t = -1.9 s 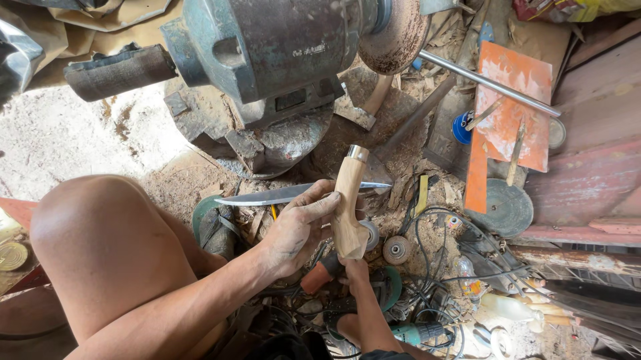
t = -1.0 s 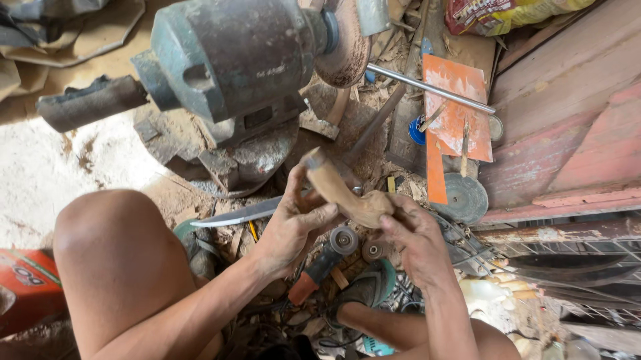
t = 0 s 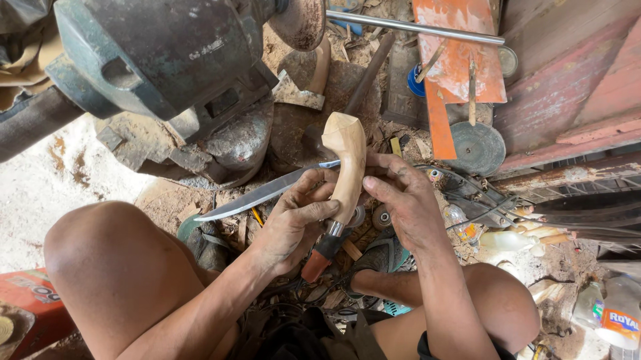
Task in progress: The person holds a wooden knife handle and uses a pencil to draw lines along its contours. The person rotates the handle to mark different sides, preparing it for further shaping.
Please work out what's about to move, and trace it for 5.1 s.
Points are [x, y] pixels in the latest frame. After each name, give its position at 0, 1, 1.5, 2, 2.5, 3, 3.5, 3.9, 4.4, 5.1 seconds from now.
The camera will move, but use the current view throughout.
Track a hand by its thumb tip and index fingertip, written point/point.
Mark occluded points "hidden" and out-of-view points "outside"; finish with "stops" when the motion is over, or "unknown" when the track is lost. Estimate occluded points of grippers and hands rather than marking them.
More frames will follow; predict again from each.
wooden knife handle with metal ferrule: [350, 174] [344, 172] [354, 186] [353, 185] [355, 181] [338, 177] [344, 178] [351, 181] [361, 184] [351, 176]
left hand: [335, 205]/[339, 176] [328, 205]/[336, 175] [334, 220]/[341, 186] [330, 209]/[346, 182] [331, 203]/[344, 180] [329, 198]/[338, 168] [331, 207]/[346, 175] [335, 214]/[350, 179] [340, 227]/[349, 184] [324, 192]/[310, 155]
right hand: [369, 181]/[362, 160] [351, 206]/[356, 167] [376, 176]/[366, 182] [390, 164]/[373, 172] [386, 169]/[373, 175] [360, 205]/[360, 174] [354, 213]/[359, 178] [362, 198]/[366, 175] [377, 189]/[391, 140] [388, 189]/[401, 145]

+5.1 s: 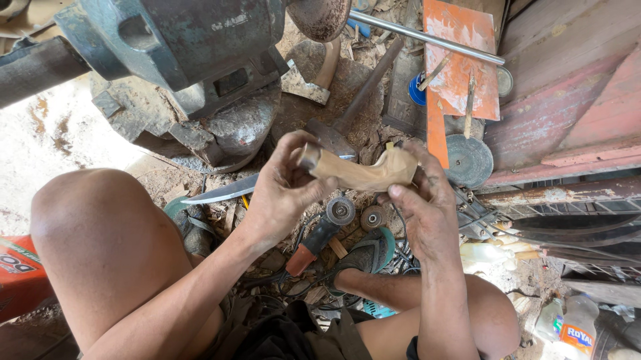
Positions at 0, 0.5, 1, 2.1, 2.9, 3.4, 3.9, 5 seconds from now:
wooden knife handle with metal ferrule: [359, 173] [330, 167] [329, 168] [319, 167] [335, 181] [330, 185] [328, 182] [322, 174]
left hand: [333, 185]/[321, 146] [318, 167]/[324, 146] [312, 162]/[325, 147] [305, 158]/[320, 144] [320, 176]/[333, 164] [320, 179]/[333, 167] [315, 174]/[327, 163] [302, 164]/[317, 152]
right hand: [393, 190]/[410, 148] [347, 212]/[345, 183] [341, 221]/[339, 191] outside/[458, 351] [374, 165]/[368, 167] [356, 166]/[355, 166] [326, 200]/[337, 164] [341, 218]/[345, 171]

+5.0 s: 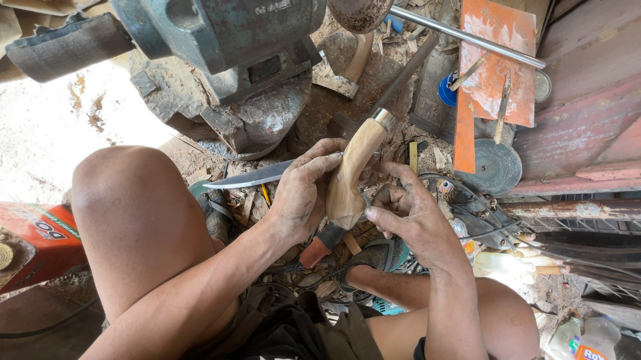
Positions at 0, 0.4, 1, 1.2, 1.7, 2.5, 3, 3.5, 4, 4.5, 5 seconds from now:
wooden knife handle with metal ferrule: [354, 168] [355, 156] [345, 158] [322, 161] [283, 181] [298, 168] [300, 167] [308, 171] [286, 156] [318, 169] [347, 189]
yellow pencil: [265, 194] [265, 194] [265, 194] hidden hidden hidden hidden hidden hidden [350, 181] [464, 186]
left hand: [335, 156]/[350, 145] [341, 154]/[345, 137] [345, 154]/[350, 128] [327, 159]/[326, 139] [279, 143]/[290, 143] [269, 137]/[295, 130] [260, 116]/[284, 141] [302, 163]/[310, 134] [276, 146]/[282, 118] [311, 148]/[325, 128] [345, 163]/[351, 138]
right hand: [369, 214]/[376, 167] [360, 220]/[367, 177] [356, 225]/[355, 190] [361, 220]/[368, 197] [339, 224]/[344, 214] [258, 164]/[256, 163] [377, 182]/[356, 171] [360, 144]/[348, 138] [250, 178]/[248, 172] [353, 183]/[349, 175] [438, 171]/[433, 151]

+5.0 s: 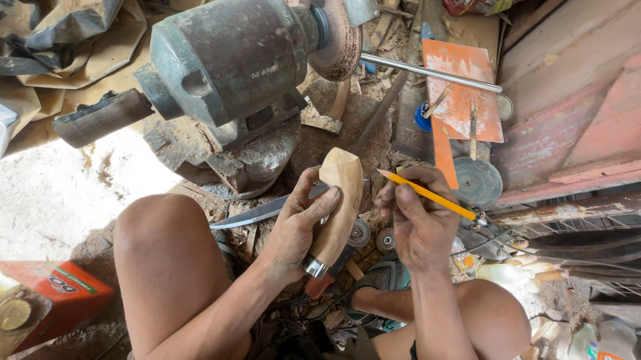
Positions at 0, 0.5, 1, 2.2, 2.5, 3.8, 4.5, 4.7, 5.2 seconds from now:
wooden knife handle with metal ferrule: [339, 212] [330, 209] [336, 213] [334, 211] [329, 207] [318, 193] [313, 188] stops
yellow pencil: [431, 196] [420, 180] [413, 180] [409, 184] [403, 190] [385, 209] [378, 220] [378, 223] [375, 226]
left hand: [334, 189]/[338, 168] [319, 183]/[336, 175] [332, 193]/[337, 174] [330, 192]/[331, 172] [325, 188]/[325, 169] [311, 171]/[313, 159] [304, 164]/[304, 153] stops
right hand: [412, 188]/[407, 172] [390, 180]/[389, 170] [381, 181]/[382, 168] [373, 185]/[377, 174] [368, 192]/[370, 180] [349, 213]/[352, 202] [343, 226]/[345, 216] [342, 228]/[345, 218] [341, 234]/[344, 222]

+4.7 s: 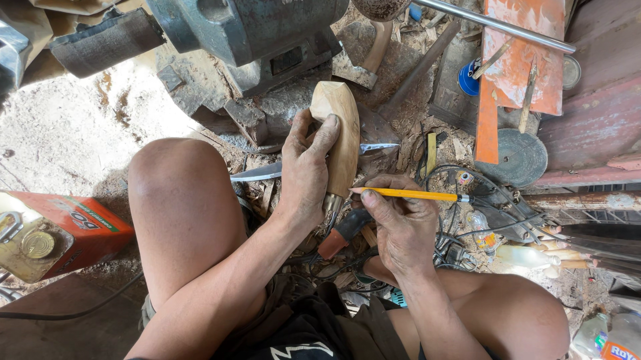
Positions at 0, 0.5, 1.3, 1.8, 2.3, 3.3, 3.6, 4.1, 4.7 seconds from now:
wooden knife handle with metal ferrule: [340, 148] [339, 147] [357, 165] [363, 178] [371, 189] [370, 187] [363, 173] [364, 148] [374, 190]
yellow pencil: [411, 194] [407, 198] [432, 183] [448, 175] [465, 171] [462, 174] [441, 185] [466, 178] [498, 172]
left hand: [331, 120]/[329, 106] [331, 119]/[329, 105] [354, 141]/[356, 127] [365, 157]/[364, 134] [376, 169]/[377, 147] [373, 167]/[373, 144] [362, 150]/[364, 132] [352, 138]/[349, 111] [376, 170]/[381, 133]
right hand: [368, 195]/[373, 185] [367, 202]/[371, 190] [390, 182]/[397, 170] [406, 173]/[413, 161] [423, 167]/[429, 154] [419, 169]/[423, 158] [397, 184]/[401, 174] [430, 176]/[434, 163] [464, 165]/[467, 154]

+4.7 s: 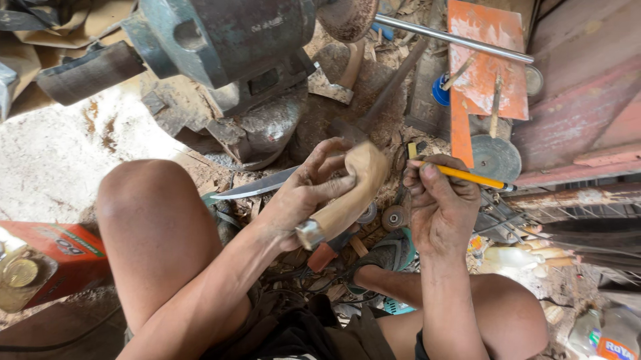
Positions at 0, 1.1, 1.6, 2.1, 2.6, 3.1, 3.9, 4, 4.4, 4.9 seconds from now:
wooden knife handle with metal ferrule: [349, 198] [333, 154] [334, 156] [341, 174] [360, 187] [362, 189] [356, 188] [356, 189] [358, 187] [368, 196]
yellow pencil: [461, 174] [421, 176] [416, 179] [439, 176] [448, 172] [446, 172] [459, 170] [456, 171] [458, 170] [453, 170]
left hand: [348, 178]/[352, 144] [289, 135]/[354, 149] [310, 150]/[364, 169] [324, 153]/[351, 173] [352, 183]/[367, 176] [357, 189]/[369, 184] [339, 176]/[363, 187] [338, 176]/[362, 189] [339, 175]/[367, 181] [354, 192]/[374, 187]
right hand: [430, 169]/[432, 159] [404, 172]/[400, 167] [393, 176]/[392, 170] [411, 174]/[409, 165] [417, 167]/[416, 157] [412, 167]/[414, 157] [425, 165]/[428, 156] [424, 166]/[427, 157] [425, 165]/[428, 156] [416, 164]/[420, 155]

